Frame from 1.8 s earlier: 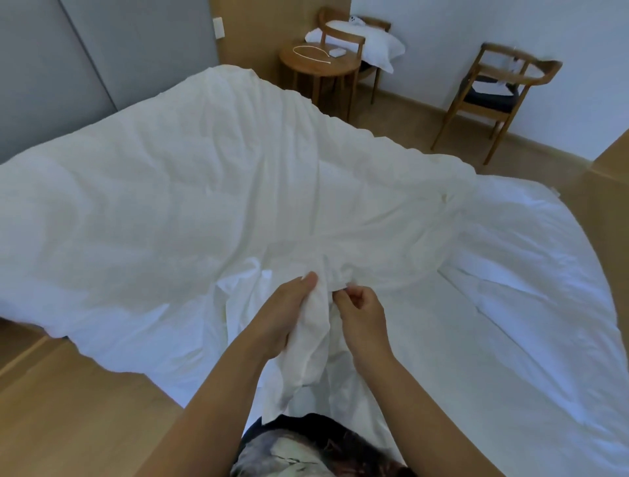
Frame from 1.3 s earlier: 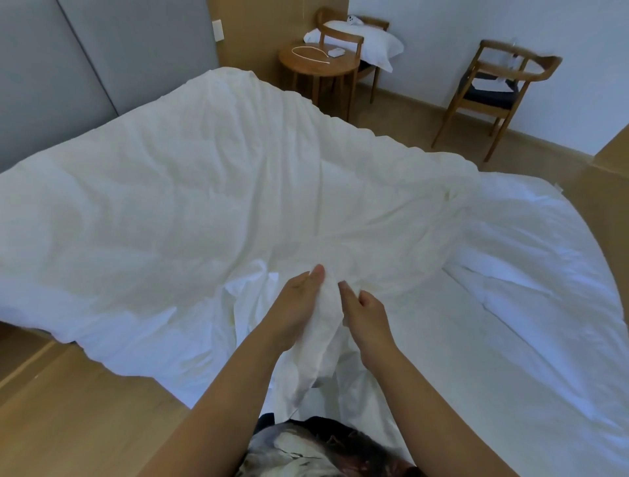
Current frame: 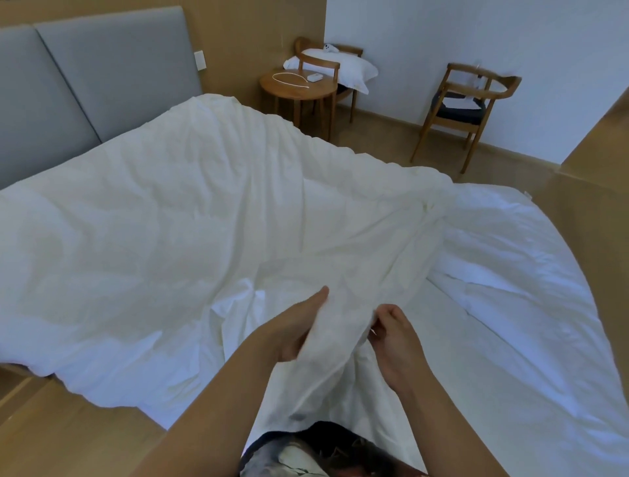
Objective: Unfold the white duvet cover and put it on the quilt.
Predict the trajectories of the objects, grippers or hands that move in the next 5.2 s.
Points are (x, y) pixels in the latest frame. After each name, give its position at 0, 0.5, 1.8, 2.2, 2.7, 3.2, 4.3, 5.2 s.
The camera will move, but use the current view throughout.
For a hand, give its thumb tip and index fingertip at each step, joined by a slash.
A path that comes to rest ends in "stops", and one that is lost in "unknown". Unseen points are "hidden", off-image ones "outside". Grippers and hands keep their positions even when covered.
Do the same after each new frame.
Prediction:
white duvet cover: (241, 246) (247, 245) (242, 244) (242, 247) (251, 246) stops
left hand: (328, 285)/(346, 310) (335, 274)/(333, 285) (339, 279)/(338, 299) (365, 270)/(351, 294) (352, 249)/(329, 275) (342, 264)/(320, 273) (350, 258)/(335, 288) (361, 344)/(358, 315)
right hand: (374, 309)/(372, 316) (323, 322)/(331, 326) (341, 297)/(328, 307) (340, 298)/(326, 300) (307, 336)/(309, 321) (314, 323)/(316, 316) (351, 292)/(338, 296) (357, 307)/(347, 313)

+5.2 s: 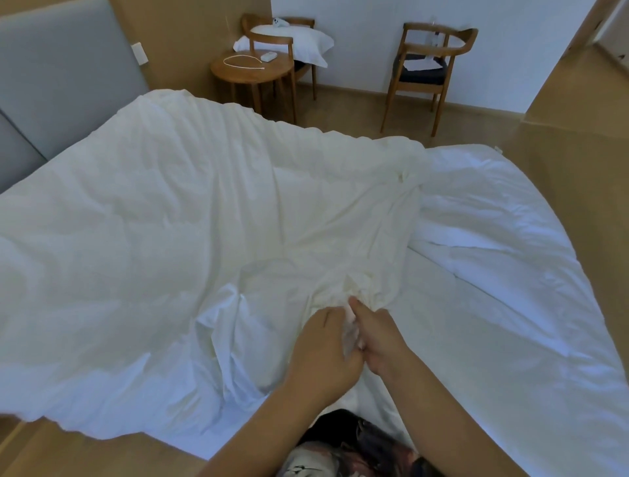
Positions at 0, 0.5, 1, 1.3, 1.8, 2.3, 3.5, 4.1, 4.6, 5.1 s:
white duvet cover: (226, 251) (222, 248) (236, 243) (278, 260) (301, 271) (269, 240) (231, 225) (222, 228) (208, 226) (203, 223)
white quilt: (501, 300) (501, 300) (501, 300) (490, 355) (500, 374) (514, 262) (458, 220) (459, 224) (457, 226) (450, 226)
left hand: (355, 335)/(347, 306) (322, 328)/(319, 315) (338, 325)/(345, 333) (370, 365)/(360, 372) (371, 377)/(370, 372) (365, 273)/(363, 260) (335, 227)/(333, 233) (343, 240)/(331, 243) (303, 239)/(303, 236) (284, 247)/(289, 243)
right hand: (346, 297)/(336, 304) (341, 319)/(336, 320) (349, 330)/(334, 324) (361, 461)/(396, 429) (383, 413)/(381, 410) (363, 253)/(354, 252) (323, 318)/(335, 245) (352, 201)/(354, 216) (344, 220)/(343, 203) (315, 276)/(306, 260)

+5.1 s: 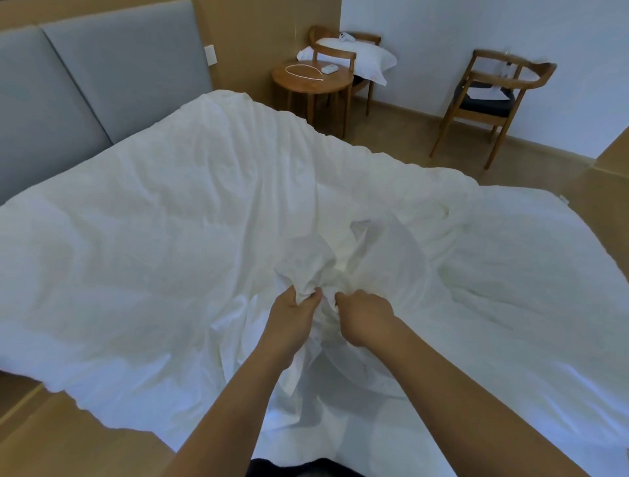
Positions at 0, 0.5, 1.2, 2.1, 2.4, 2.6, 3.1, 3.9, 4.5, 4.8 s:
white duvet cover: (241, 246) (247, 235) (251, 235) (264, 236) (268, 241) (268, 246) (268, 258) (273, 273) (288, 272) (287, 268)
white quilt: (516, 310) (551, 332) stops
left hand: (318, 285)/(325, 281) (312, 302)/(334, 293) (334, 304)/(320, 282) (351, 305)/(351, 291) (380, 316)/(386, 299) (388, 329)/(378, 303) (342, 330)/(357, 329) (377, 404)/(363, 417) (358, 339)/(371, 368) (372, 373)/(363, 361)
right hand: (344, 317)/(337, 296) (332, 302)/(317, 287) (359, 293)/(345, 293) (401, 326)/(398, 335) (402, 328)/(409, 327) (413, 326)/(446, 306) (395, 369)/(402, 365) (393, 388)/(409, 380) (353, 343)/(337, 341) (385, 338)/(335, 342)

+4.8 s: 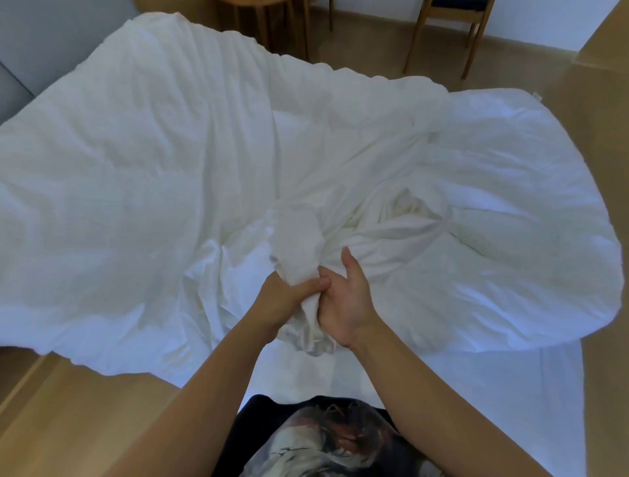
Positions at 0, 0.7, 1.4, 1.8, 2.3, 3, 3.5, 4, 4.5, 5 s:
white duvet cover: (226, 192) (213, 188) (208, 188) (217, 196) (218, 193) (221, 191) (219, 192) (215, 191) (219, 191) (215, 195)
white quilt: (511, 226) (503, 227) (514, 224) (508, 229) (507, 232) (498, 231) stops
left hand: (328, 283)/(321, 274) (283, 288)/(273, 290) (305, 304)/(317, 290) (327, 291)/(329, 285) (309, 275)/(318, 266) (303, 266)/(306, 266) (326, 291)/(322, 299) (312, 293)/(329, 263) (324, 288)/(328, 267) (321, 301)/(315, 314)
right hand: (338, 248)/(290, 259) (322, 290)/(329, 289) (409, 267)/(394, 264) (365, 289)/(371, 294) (352, 291)/(354, 284) (325, 287)/(320, 285) (322, 300)/(301, 293) (344, 276)/(337, 275) (351, 277)/(344, 280) (332, 284)/(317, 292)

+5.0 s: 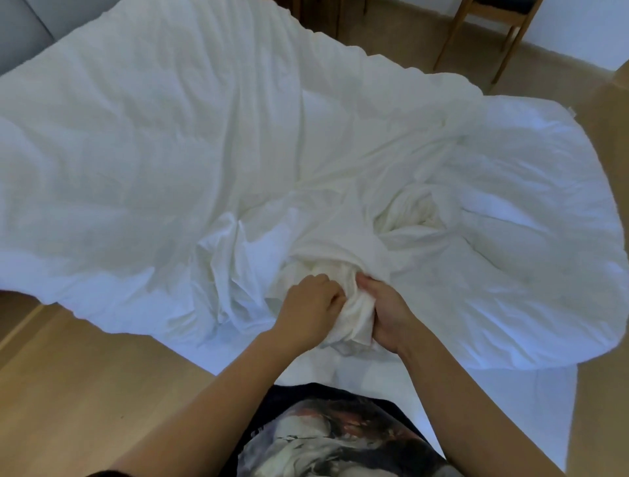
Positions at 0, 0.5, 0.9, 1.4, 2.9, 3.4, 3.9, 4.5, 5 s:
white duvet cover: (246, 167) (231, 176) (232, 186) (226, 192) (248, 189) (244, 189) (319, 333) (354, 373) (380, 387)
white quilt: (521, 241) (521, 241) (521, 241) (521, 241) (521, 241) (521, 241) (549, 264) (584, 289) (579, 326)
left hand: (339, 289)/(331, 301) (309, 306)/(303, 316) (313, 320)/(302, 340) (318, 322)/(315, 349) (333, 316)/(333, 312) (353, 280)/(350, 278) outside outside outside
right hand: (351, 273)/(336, 279) (337, 324)/(330, 308) (343, 332)/(331, 320) (337, 302)/(329, 309) (355, 308)/(350, 311) (395, 274)/(398, 290) (478, 370)/(450, 342) (521, 344)/(481, 316) (491, 409)/(492, 405)

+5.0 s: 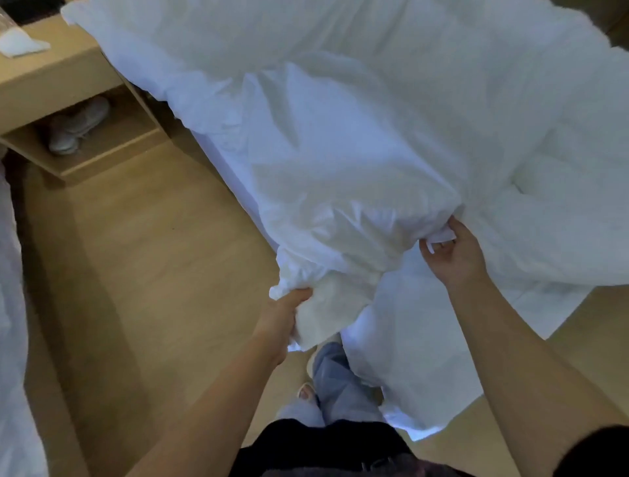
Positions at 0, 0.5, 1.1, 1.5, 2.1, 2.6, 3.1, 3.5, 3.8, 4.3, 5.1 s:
white duvet cover: (354, 123) (402, 157) (466, 190) (413, 178) (445, 161) (497, 134) (552, 120) (626, 85) (606, 70) (617, 45) outside
white quilt: (565, 202) (581, 213) outside outside outside outside outside outside outside outside (563, 117)
left hand: (308, 289)/(307, 294) (403, 411)/(367, 391) (485, 399)/(457, 376) (403, 398)/(406, 408) (495, 269)/(470, 236) (504, 206)/(514, 213) (551, 187)/(564, 199) outside outside/(628, 135) outside (590, 6)/(594, 16)
right hand: (439, 216)/(441, 211) (444, 237)/(445, 242) (455, 224)/(477, 242) (415, 332)/(404, 314) (494, 195)/(481, 202) (553, 156)/(568, 153) (594, 116)/(578, 113) outside outside outside (587, 40)/(574, 15)

